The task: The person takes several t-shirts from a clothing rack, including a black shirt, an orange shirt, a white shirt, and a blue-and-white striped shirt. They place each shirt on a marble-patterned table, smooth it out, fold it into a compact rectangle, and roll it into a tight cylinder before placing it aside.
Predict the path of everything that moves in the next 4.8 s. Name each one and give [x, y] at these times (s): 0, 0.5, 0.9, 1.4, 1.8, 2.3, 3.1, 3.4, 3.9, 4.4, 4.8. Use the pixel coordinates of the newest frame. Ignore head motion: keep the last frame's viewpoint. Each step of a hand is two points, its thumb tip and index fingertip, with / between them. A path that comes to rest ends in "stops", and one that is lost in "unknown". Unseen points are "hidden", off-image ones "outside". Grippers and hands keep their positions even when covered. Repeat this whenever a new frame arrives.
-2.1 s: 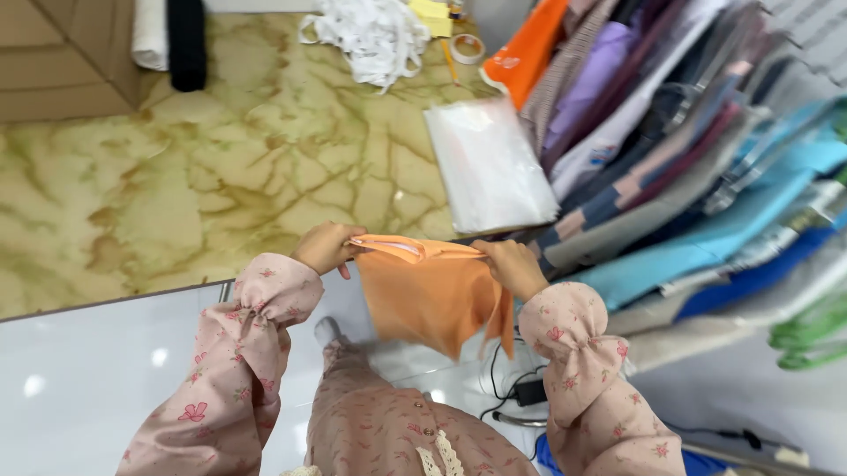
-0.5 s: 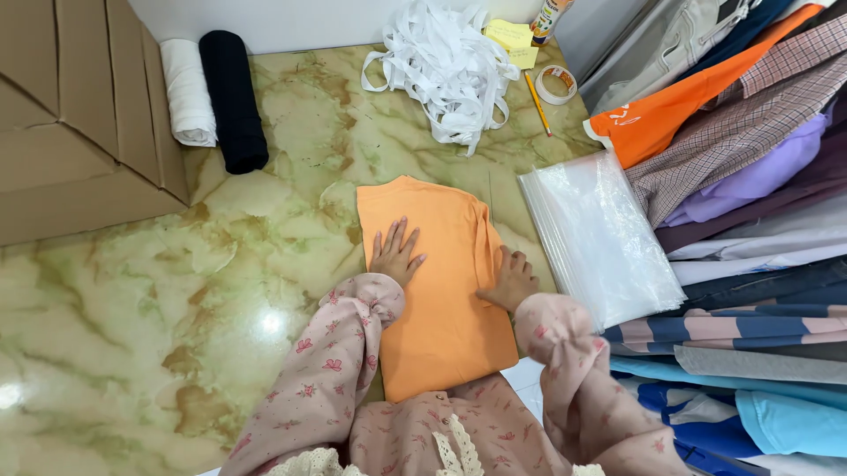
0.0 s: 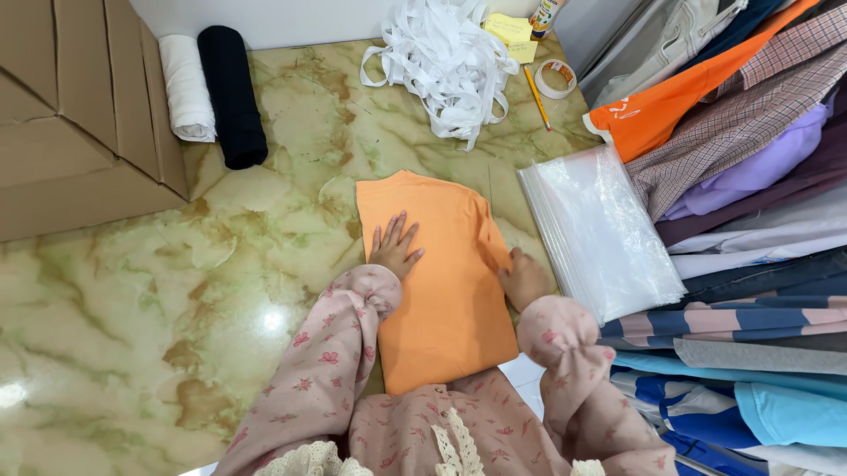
orange t-shirt: [437, 280] [434, 278] [434, 284] [439, 278] [430, 261] [430, 279] [414, 287] [425, 294] [428, 298] [424, 292] [424, 291]
left hand: [423, 249]/[417, 225] [420, 240]/[404, 239] [382, 240]/[362, 226] [380, 227]/[376, 224] [354, 168]/[344, 169] [327, 216]/[339, 223] [388, 238]/[376, 212] [366, 238]/[353, 196] [375, 243]/[377, 243] [369, 263]/[360, 217] [363, 256]/[362, 228]
right hand: [501, 271]/[512, 260] [456, 240]/[463, 227] [477, 242]/[491, 223] [466, 205]/[472, 202] [452, 165]/[455, 156] [480, 215]/[469, 204] [406, 234]/[402, 205] [432, 220]/[423, 194] [447, 238]/[445, 221] [446, 237]/[441, 220] [442, 236]/[425, 213]

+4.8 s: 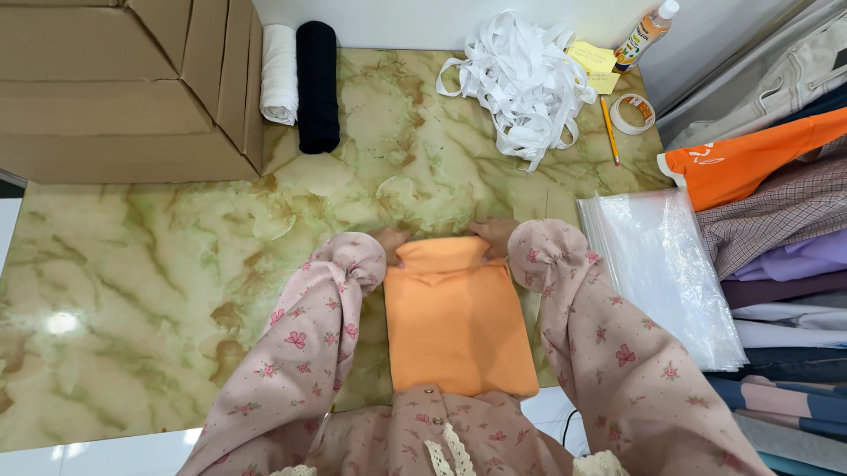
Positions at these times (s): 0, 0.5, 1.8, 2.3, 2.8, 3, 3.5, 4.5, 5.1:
orange t-shirt: [457, 315] [458, 308] [464, 313] [463, 316] [457, 291] [457, 284] [468, 290] [457, 267] [433, 240]
left hand: [403, 268]/[406, 240] [409, 261]/[411, 251] [420, 264]/[418, 269] [418, 289]/[407, 252] [413, 258]/[412, 234] [419, 243]/[418, 245] [432, 267]/[416, 249] [429, 293]/[420, 270] [450, 256]/[431, 256]
right hand: [484, 263]/[471, 237] [479, 238]/[484, 237] [497, 266]/[485, 245] [495, 276]/[489, 250] [489, 263]/[492, 237] [499, 254]/[492, 232] [488, 268]/[477, 235] [480, 269]/[482, 245] [436, 255]/[447, 257]

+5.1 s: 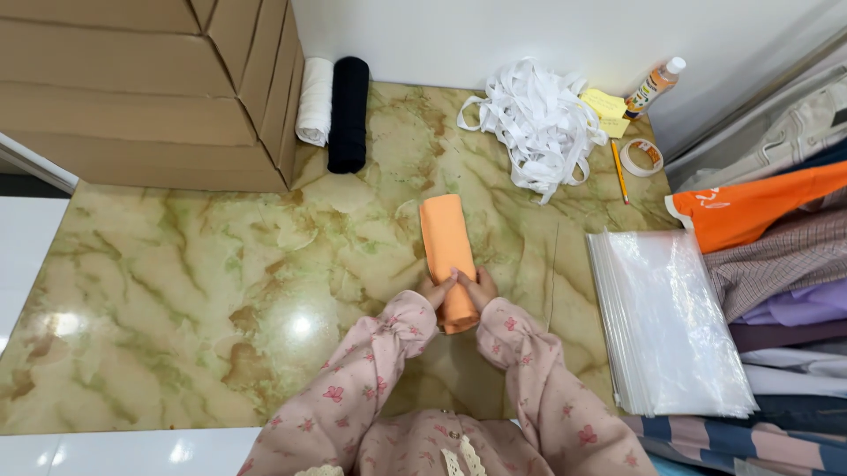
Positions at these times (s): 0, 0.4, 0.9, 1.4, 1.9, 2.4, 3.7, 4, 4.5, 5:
orange t-shirt: [449, 258] [403, 195] [334, 93] [334, 90] [334, 90] hidden hidden hidden hidden hidden
left hand: [465, 273]/[446, 274] [409, 205]/[393, 205] [334, 86]/[315, 98] [356, 217]/[342, 201] [376, 257]/[366, 237] [641, 319]/[645, 313] outside outside outside outside
right hand: [451, 271]/[462, 275] [414, 215]/[420, 213] [414, 223]/[412, 204] [422, 230]/[421, 212] [531, 290]/[535, 280] outside outside outside outside outside

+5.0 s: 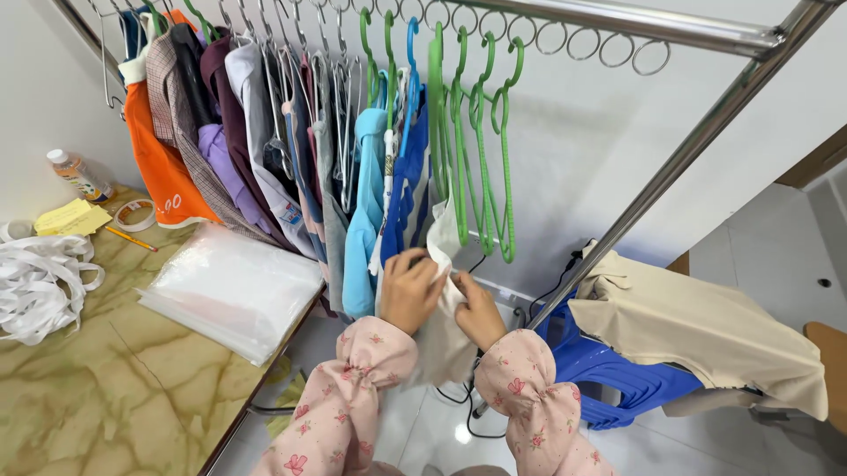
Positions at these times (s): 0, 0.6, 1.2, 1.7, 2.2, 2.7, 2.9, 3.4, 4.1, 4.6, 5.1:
white t-shirt: [445, 311] [452, 364] [433, 349] [457, 357] [474, 359] [446, 335] [452, 350] [447, 363] [456, 386] [440, 334] [462, 352]
left hand: [446, 272]/[435, 278] [442, 297]/[434, 278] [446, 307]/[442, 289] [463, 329]/[450, 317] [408, 312]/[410, 303] [387, 266]/[388, 276] [382, 272]/[373, 286] [360, 273]/[358, 264] [352, 339]/[360, 334] [453, 320]/[461, 316] [463, 331]/[464, 319]
right hand: [464, 306]/[447, 284] [483, 328]/[467, 321] [439, 324]/[450, 326] [461, 318]/[450, 309] [562, 297]/[557, 294] [546, 321]/[541, 320] [539, 340]/[534, 338] [562, 311]/[557, 307] [569, 375]/[565, 379] [454, 335]/[442, 328] [478, 337]/[466, 328]

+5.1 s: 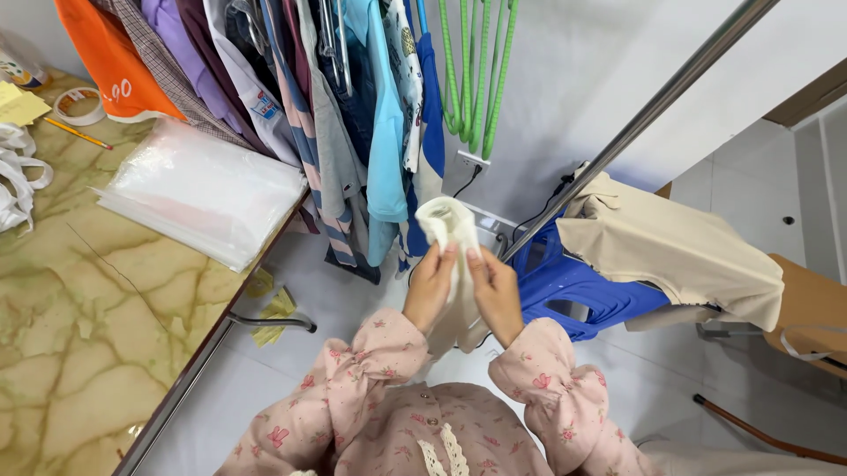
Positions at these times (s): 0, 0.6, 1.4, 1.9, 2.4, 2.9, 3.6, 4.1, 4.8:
white t-shirt: [453, 264] [474, 287] [452, 247] [436, 258] [270, 297] [106, 354] [103, 312] [118, 305] [119, 306]
left hand: [455, 243]/[456, 233] [465, 249]/[440, 209] [444, 215]/[438, 191] [384, 248]/[379, 255] [209, 322]/[210, 301] [40, 389]/[28, 374] outside outside/[2, 292] [102, 281]/[108, 287]
right hand: [470, 250]/[457, 242] [482, 262]/[481, 252] [521, 239]/[532, 233] [495, 235]/[484, 217] [311, 241]/[299, 237] [123, 291]/[131, 285] [50, 236]/[77, 227] [46, 233]/[62, 230] [44, 235]/[51, 233]

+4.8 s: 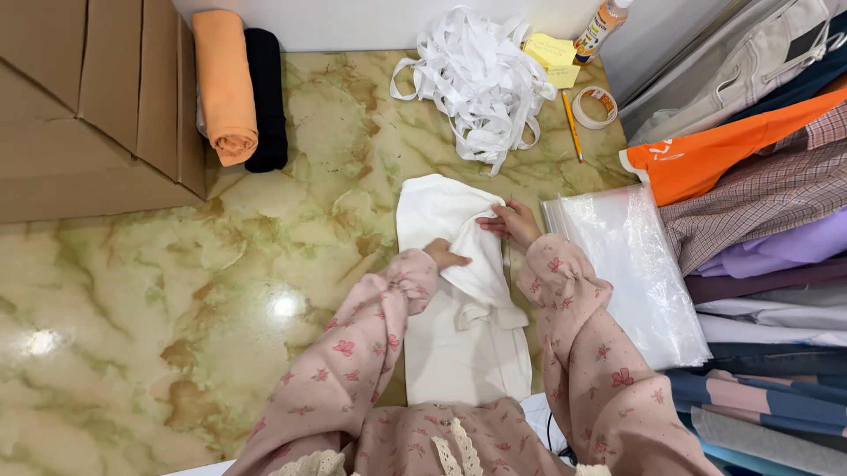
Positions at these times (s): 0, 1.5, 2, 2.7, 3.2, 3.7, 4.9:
white t-shirt: [463, 291] [460, 311] [462, 310] [476, 318] [471, 320] [484, 324] [486, 317]
left hand: [472, 261]/[458, 252] [402, 246]/[411, 248] [428, 253]/[431, 221] [437, 259]/[438, 251] [426, 253]/[434, 232] [447, 276]/[441, 265] [451, 284]/[442, 251]
right hand: [492, 204]/[493, 204] [509, 245]/[500, 239] [478, 246]/[475, 227] [499, 255]/[499, 243] [494, 244]/[498, 237] [506, 270]/[507, 256] [509, 278]/[495, 245]

